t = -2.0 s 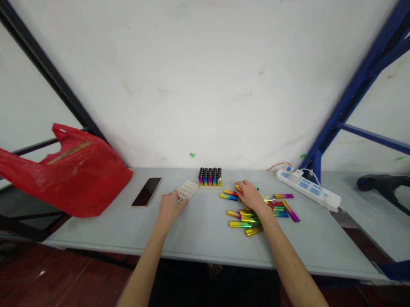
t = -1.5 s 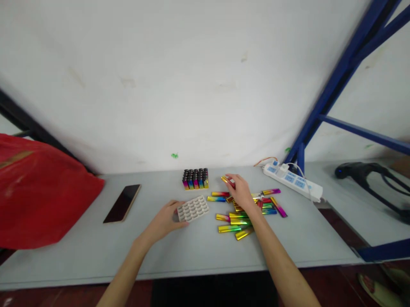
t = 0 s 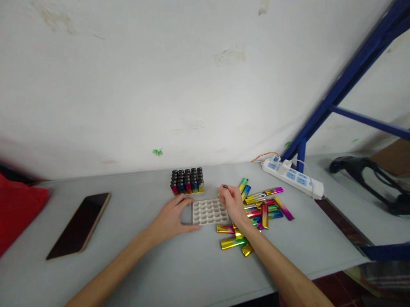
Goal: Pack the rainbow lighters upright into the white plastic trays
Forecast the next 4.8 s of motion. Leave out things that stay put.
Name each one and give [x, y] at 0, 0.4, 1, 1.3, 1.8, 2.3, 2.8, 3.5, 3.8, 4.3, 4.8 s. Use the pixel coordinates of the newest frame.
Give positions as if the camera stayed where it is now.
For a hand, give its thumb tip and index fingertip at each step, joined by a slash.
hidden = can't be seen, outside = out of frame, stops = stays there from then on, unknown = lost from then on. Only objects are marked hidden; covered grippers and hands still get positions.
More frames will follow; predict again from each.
white plastic tray: [210, 211] [210, 212] [206, 217] [204, 218] [205, 213] [205, 213] [205, 214] [205, 213] [205, 213] [204, 213] [200, 218]
red and gold lighter: [224, 191] [222, 191] [196, 206] [190, 205] [186, 203] stops
blue and gold lighter: [224, 212] [224, 212] [224, 212] [224, 212] [227, 199] [223, 188] [222, 195] [220, 196] [221, 195] [215, 198] [194, 206]
left hand: [198, 227]/[195, 204] [198, 229]/[196, 204] [197, 231]/[194, 212] [196, 230]/[190, 216] [194, 227]/[189, 213] [192, 227]/[188, 214] [192, 228]/[186, 216] [193, 228]/[188, 214] [193, 228]/[188, 213] [193, 228]/[187, 215] [194, 229]/[191, 212]
right hand: [216, 183]/[224, 199] [213, 184]/[220, 198] [195, 203]/[199, 207] [189, 209]/[195, 203] [227, 198]/[227, 194] [225, 185]/[222, 189] [221, 182]/[220, 190] [219, 186]/[224, 202] [219, 182]/[224, 201] [215, 185]/[209, 196] [195, 207]/[191, 203]

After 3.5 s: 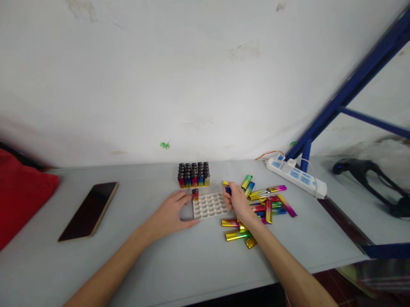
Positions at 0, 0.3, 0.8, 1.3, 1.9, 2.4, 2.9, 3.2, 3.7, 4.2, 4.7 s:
blue and gold lighter: [227, 188] [228, 189] [222, 191] [198, 198] stops
red and gold lighter: [232, 187] [232, 187] [232, 187] [232, 187] [232, 187] [232, 187] [225, 188] [225, 187] [229, 191] [212, 198] [202, 202]
right hand: [225, 180]/[229, 196] [225, 176]/[229, 195] [221, 178]/[214, 190] [201, 198]/[197, 195] [198, 202]/[200, 199] [233, 189]/[231, 187] [224, 179]/[223, 187] [223, 179]/[218, 187] [218, 184]/[229, 198] [210, 189]/[212, 199] [199, 205]/[199, 204]

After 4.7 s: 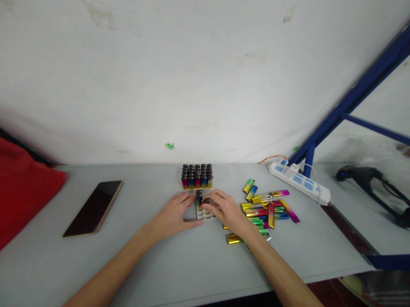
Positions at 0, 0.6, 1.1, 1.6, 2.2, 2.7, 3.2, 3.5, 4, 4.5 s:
white plastic tray: [208, 211] [206, 210] [214, 206] [214, 206] [214, 207] [213, 207] [212, 208] [208, 212] [208, 208] [210, 206]
green and gold lighter: [248, 186] [248, 186] [248, 185] [237, 181] [234, 185] [225, 196] [216, 199] [210, 201] [204, 208] [200, 209]
right hand: [202, 206]/[202, 205] [200, 212]/[206, 208] [244, 184]/[250, 179] [240, 184]/[238, 172] [227, 183]/[227, 179] [222, 182]/[226, 203] unknown

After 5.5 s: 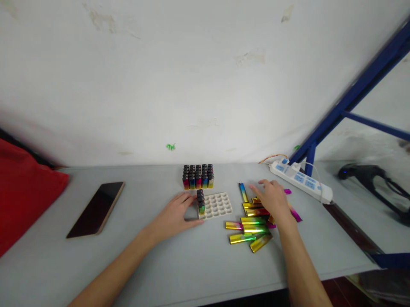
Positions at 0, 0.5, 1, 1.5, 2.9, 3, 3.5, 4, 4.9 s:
blue and gold lighter: [243, 193] [238, 195] [239, 182] [236, 186] [206, 210] [204, 209] [206, 212] [204, 210] [202, 211]
magenta and gold lighter: [285, 192] [285, 192] [285, 192] [285, 192] [285, 192] [285, 192] [285, 192] [285, 192] [275, 184]
right hand: [253, 186]/[259, 183] [237, 187]/[240, 183] [230, 180]/[231, 188] [226, 180]/[232, 195] [200, 218]/[205, 214] [199, 218]/[205, 213] [201, 218]/[205, 214] [203, 220]/[208, 217] [276, 186]/[276, 177]

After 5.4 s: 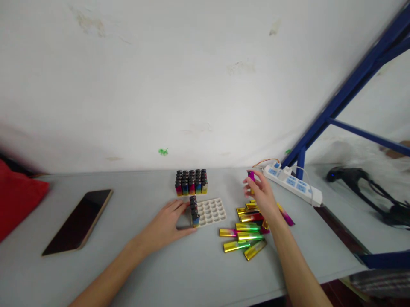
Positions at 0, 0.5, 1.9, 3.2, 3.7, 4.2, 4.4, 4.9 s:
white plastic tray: [209, 211] [209, 213] [206, 221] [207, 216] stops
magenta and gold lighter: [252, 181] [228, 198] [210, 204] [198, 201] stops
silver and gold lighter: [257, 202] [257, 202] [257, 202] hidden [256, 197] [257, 196] [256, 193] [244, 178]
right hand: [246, 177]/[247, 173] [217, 191]/[226, 206] [205, 199]/[211, 210] [255, 216]/[250, 200] [257, 202]/[253, 204] [261, 197]/[256, 195] [259, 196]/[260, 195] [247, 169]/[243, 170]

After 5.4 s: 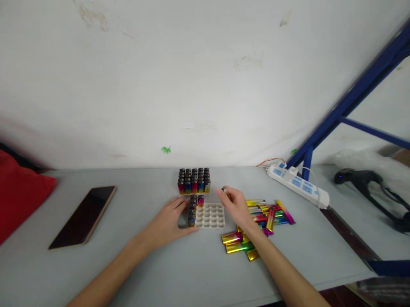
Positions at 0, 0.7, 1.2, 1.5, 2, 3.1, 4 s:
silver and gold lighter: [224, 190] [219, 191] [206, 203] [200, 203] stops
right hand: [215, 189]/[224, 202] [213, 191]/[218, 203] [204, 202]/[210, 211] [198, 207]/[203, 208] [231, 191]/[232, 197] [249, 201]/[247, 187] [244, 221]/[236, 209]

